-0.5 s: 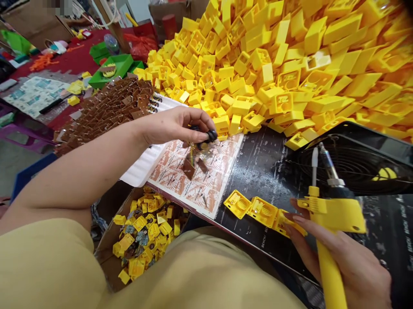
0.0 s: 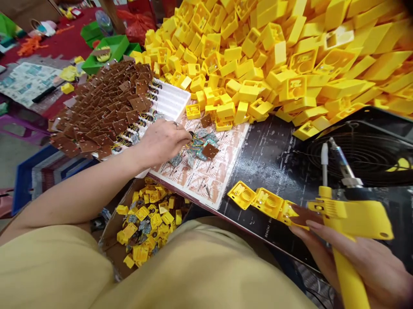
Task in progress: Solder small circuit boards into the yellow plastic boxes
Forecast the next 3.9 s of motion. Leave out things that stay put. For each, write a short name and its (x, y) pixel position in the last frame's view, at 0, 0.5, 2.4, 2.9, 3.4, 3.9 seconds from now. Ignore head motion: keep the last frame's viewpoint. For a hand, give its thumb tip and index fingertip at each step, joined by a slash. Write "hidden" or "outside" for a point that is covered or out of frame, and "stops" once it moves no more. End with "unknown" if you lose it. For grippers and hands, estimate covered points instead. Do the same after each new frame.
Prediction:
yellow soldering gun: (339, 210) (334, 215) (298, 239) (314, 242) (316, 243) hidden
yellow plastic box: (293, 213) (292, 212) (303, 216) stops
left hand: (184, 137)/(187, 139) (213, 142)/(208, 140) (234, 184)/(232, 184) (233, 183)/(231, 185) (237, 187)/(234, 187) (233, 188)/(229, 193)

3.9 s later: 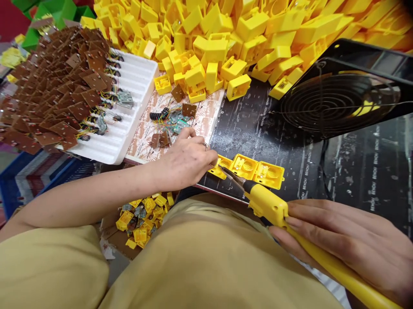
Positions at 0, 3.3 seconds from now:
left hand: (208, 159)/(206, 165) (266, 132)/(268, 146)

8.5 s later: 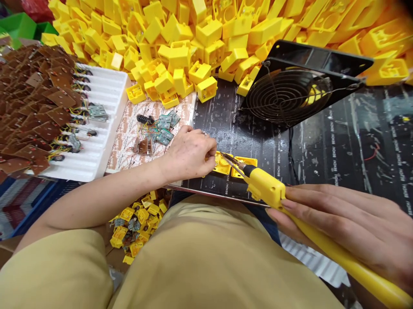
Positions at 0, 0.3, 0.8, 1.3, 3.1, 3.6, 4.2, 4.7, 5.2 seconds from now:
yellow soldering gun: hidden (263, 187) (285, 186) hidden hidden (270, 198) (272, 200) (289, 182) (309, 161)
left hand: (210, 156)/(207, 158) (210, 156)/(208, 158) (211, 156)/(207, 159) (212, 156)/(207, 157) (215, 152)/(211, 154) (210, 158)/(207, 162) (212, 156)/(206, 160) (210, 155)/(207, 161) (189, 133)/(183, 138)

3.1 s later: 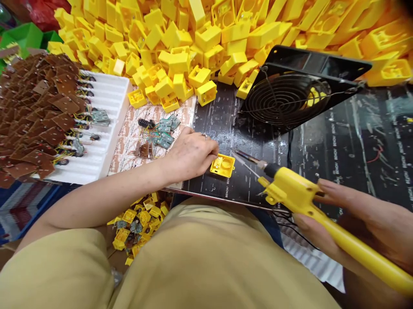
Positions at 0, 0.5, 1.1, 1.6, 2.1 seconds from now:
yellow soldering gun: hidden (270, 202) (271, 205) (288, 187) (308, 167)
left hand: (215, 156)/(211, 157) (210, 161)/(207, 165) (212, 160)/(207, 164) (210, 159)/(207, 164) (188, 138)/(183, 142)

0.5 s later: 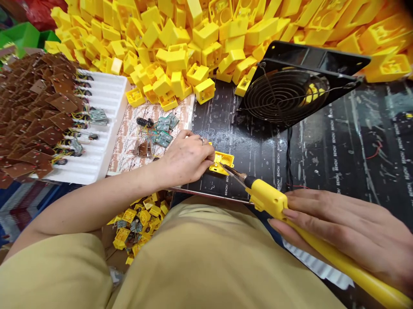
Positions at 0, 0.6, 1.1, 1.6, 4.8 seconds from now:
yellow soldering gun: (268, 199) (270, 201) (287, 183) (306, 162) (274, 146)
yellow plastic box: (222, 164) (222, 164) (222, 164) (222, 164) (188, 125)
left hand: (209, 159)/(206, 163) (211, 158)/(206, 162) (209, 157)/(206, 162) (187, 136)/(182, 140) (195, 129)/(192, 111)

